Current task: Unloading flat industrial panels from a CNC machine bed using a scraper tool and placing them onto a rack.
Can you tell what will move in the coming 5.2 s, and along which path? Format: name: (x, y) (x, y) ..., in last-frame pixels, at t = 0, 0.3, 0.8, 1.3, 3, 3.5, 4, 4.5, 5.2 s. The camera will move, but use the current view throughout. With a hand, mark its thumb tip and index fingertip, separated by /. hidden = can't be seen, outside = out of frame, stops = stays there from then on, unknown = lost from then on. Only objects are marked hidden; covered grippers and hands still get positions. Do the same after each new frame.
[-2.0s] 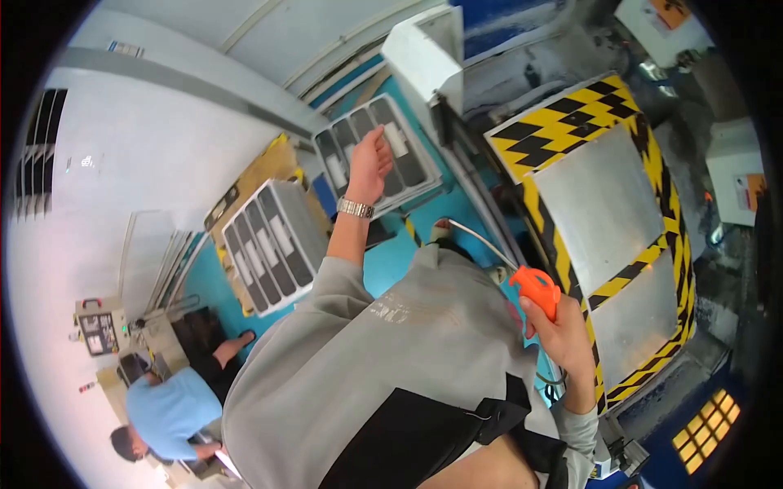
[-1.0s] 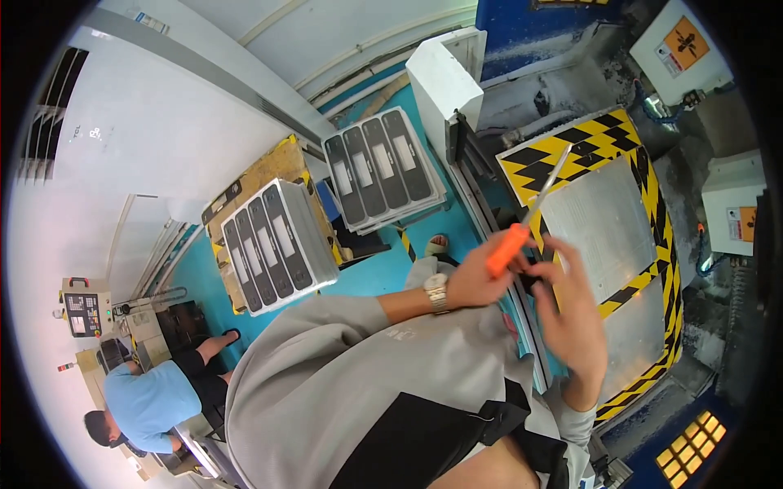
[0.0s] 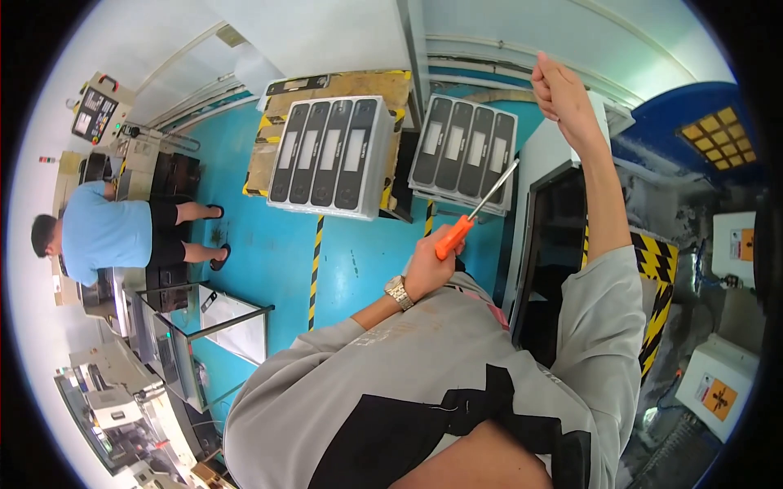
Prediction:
orange air blow gun: (455, 236) (465, 221) (499, 229) (498, 251) (498, 474) stops
left hand: (450, 249)/(461, 240) (459, 242)/(472, 230) (478, 171)/(495, 180) (461, 111)/(467, 125) (479, 209)/(500, 204) (484, 207)/(500, 210) (484, 205)/(497, 203) (491, 216)/(488, 204) (483, 205)/(492, 202)
right hand: (541, 55)/(539, 81) (565, 167)/(555, 158) (498, 263)/(507, 233) (485, 267)/(494, 271) (456, 461)/(454, 483) (391, 396)/(392, 411) (421, 397)/(421, 403) (505, 264)/(511, 262) (480, 171)/(485, 176)

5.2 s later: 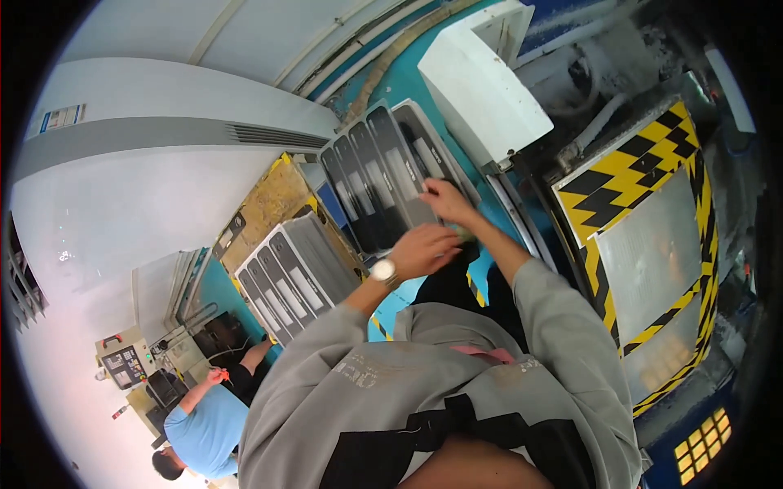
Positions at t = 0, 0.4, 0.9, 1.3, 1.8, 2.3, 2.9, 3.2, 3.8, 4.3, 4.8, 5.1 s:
clear sheet with four black panels: (377, 178) (364, 201) (618, 288) (659, 331) (657, 350) (655, 343) (648, 340) (672, 342) stops
clear sheet with four black panels: hidden hidden (388, 160) (495, 160) (579, 231) (608, 258) (659, 294) (656, 286) (655, 253) (649, 254) (643, 256) (641, 259)
left hand: (445, 244)/(450, 235) (293, 225)/(301, 209) (322, 166)/(341, 140) (353, 159)/(397, 110) (536, 178)/(562, 155) (600, 200)/(612, 187) (680, 203)/(677, 224) (684, 192)/(675, 225) (637, 206)/(650, 186) (610, 212)/(645, 205) (610, 232)/(640, 203) (613, 238)/(643, 207)
right hand: (418, 197)/(428, 195) (471, 272)/(474, 276) (624, 373)/(617, 356) (655, 389)/(656, 380) (648, 384)/(647, 383) (643, 376)/(645, 387) (635, 383)/(641, 394) (658, 355)/(655, 337) (647, 311)/(657, 308) (643, 314)/(662, 314) (643, 317)/(662, 319) (646, 317)/(665, 320)

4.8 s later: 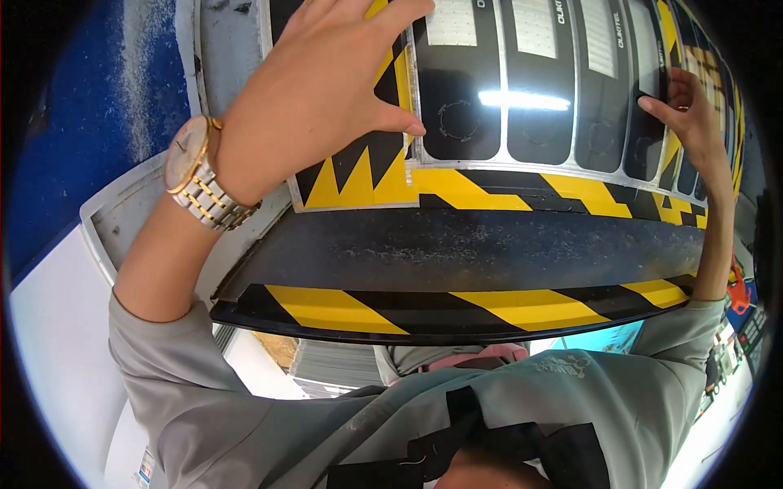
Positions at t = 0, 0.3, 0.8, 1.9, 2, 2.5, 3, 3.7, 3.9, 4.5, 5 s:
clear sheet with four black panels: (544, 43) (551, 48) (551, 55) (561, 57) (562, 56) (564, 52) (554, 46) (547, 34) (542, 31) (546, 13) (544, 15)
right hand: (645, 102)/(667, 74) (648, 97)/(671, 70) (650, 101)/(675, 74) (658, 99)/(678, 75) (660, 101)/(680, 76) (679, 98)/(685, 75) (649, 100)/(677, 74) (647, 99)/(669, 75) (645, 103)/(668, 76) (643, 119)/(659, 46) (641, 124)/(656, 51)

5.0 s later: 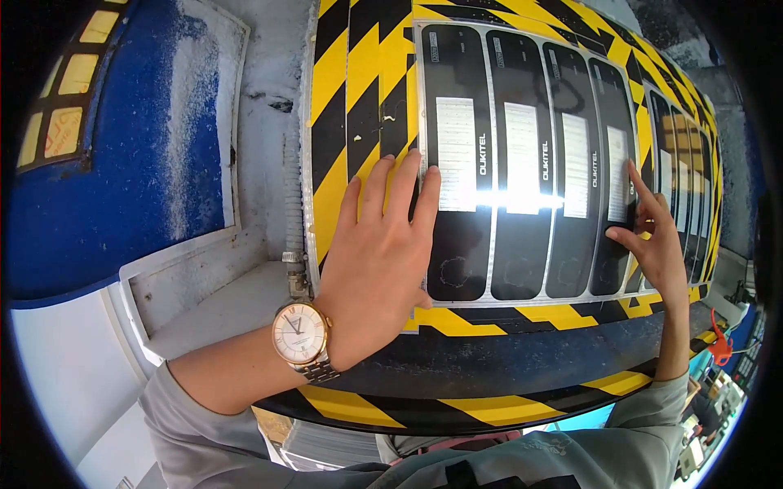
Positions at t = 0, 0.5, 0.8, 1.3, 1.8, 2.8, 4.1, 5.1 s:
clear sheet with four black panels: (532, 159) (533, 161) (534, 160) (538, 161) (538, 160) (533, 149) (547, 187) (539, 178)
left hand: (418, 286)/(434, 178) (420, 285)/(433, 178) (420, 286)/(436, 178) (420, 285)/(432, 182) (422, 292)/(435, 180) (421, 296)/(429, 186) (391, 285)/(433, 173) (395, 256)/(421, 165)
right hand: (611, 240)/(630, 167) (614, 241)/(631, 168) (615, 244)/(633, 168) (611, 246)/(632, 169) (611, 247)/(631, 169) (589, 181)/(578, 120) (627, 256)/(637, 188) (620, 249)/(642, 178)

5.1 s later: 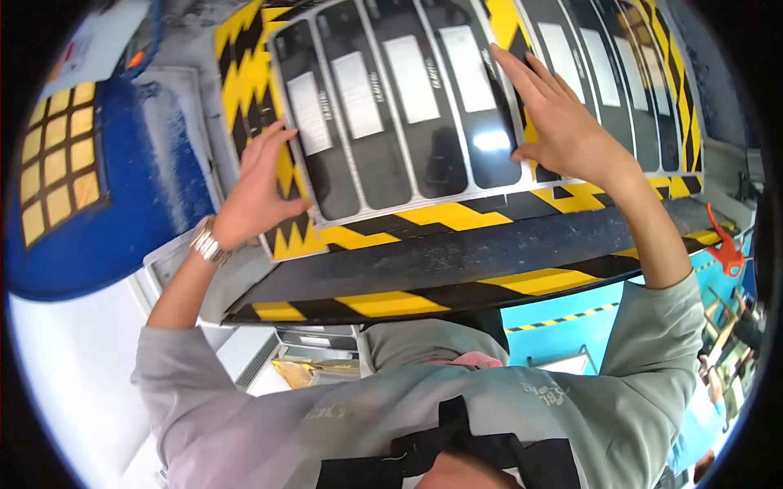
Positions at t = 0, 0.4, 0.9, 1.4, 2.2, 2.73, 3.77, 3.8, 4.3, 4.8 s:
clear sheet with four black panels: (606, 71) (606, 71) (606, 71) (606, 71) (606, 71) (605, 72) (603, 91) (600, 92) stops
left hand: (301, 196)/(293, 129) (247, 213)/(242, 193) (273, 276)/(275, 265) (272, 275)/(283, 284) (537, 148)/(544, 115) (555, 144)/(549, 107) (569, 159)/(590, 80) (570, 162)/(591, 82) (577, 168)/(582, 80) (554, 147)/(542, 69)
right hand: (528, 139)/(497, 55) (626, 173)/(658, 128) (654, 200)/(681, 187) (638, 204)/(662, 173) (666, 111)/(664, 99) (657, 97)/(658, 92) (659, 107)/(667, 74) stops

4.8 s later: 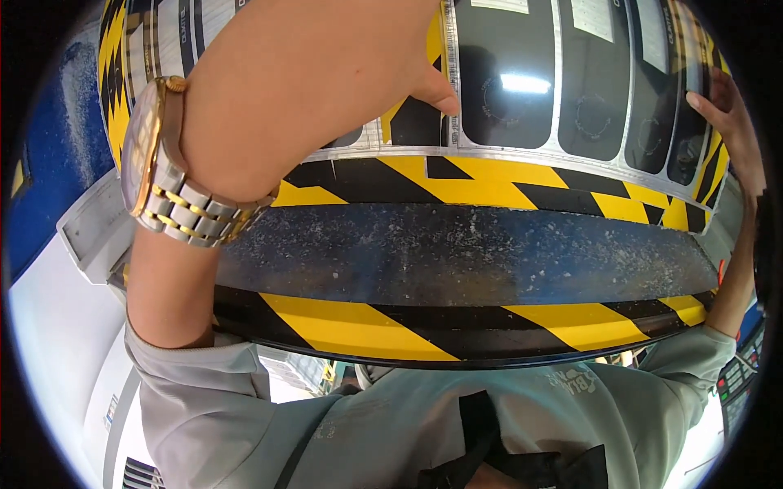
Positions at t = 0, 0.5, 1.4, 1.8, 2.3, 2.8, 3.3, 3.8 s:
clear sheet with four black panels: (593, 37) (602, 27) (610, 21) (614, 1) outside outside outside outside
left hand: (461, 86)/outside (465, 84)/outside (493, 91)/outside (450, 122)/outside (455, 122)/outside (457, 122)/outside (461, 115)/outside (455, 131)/outside

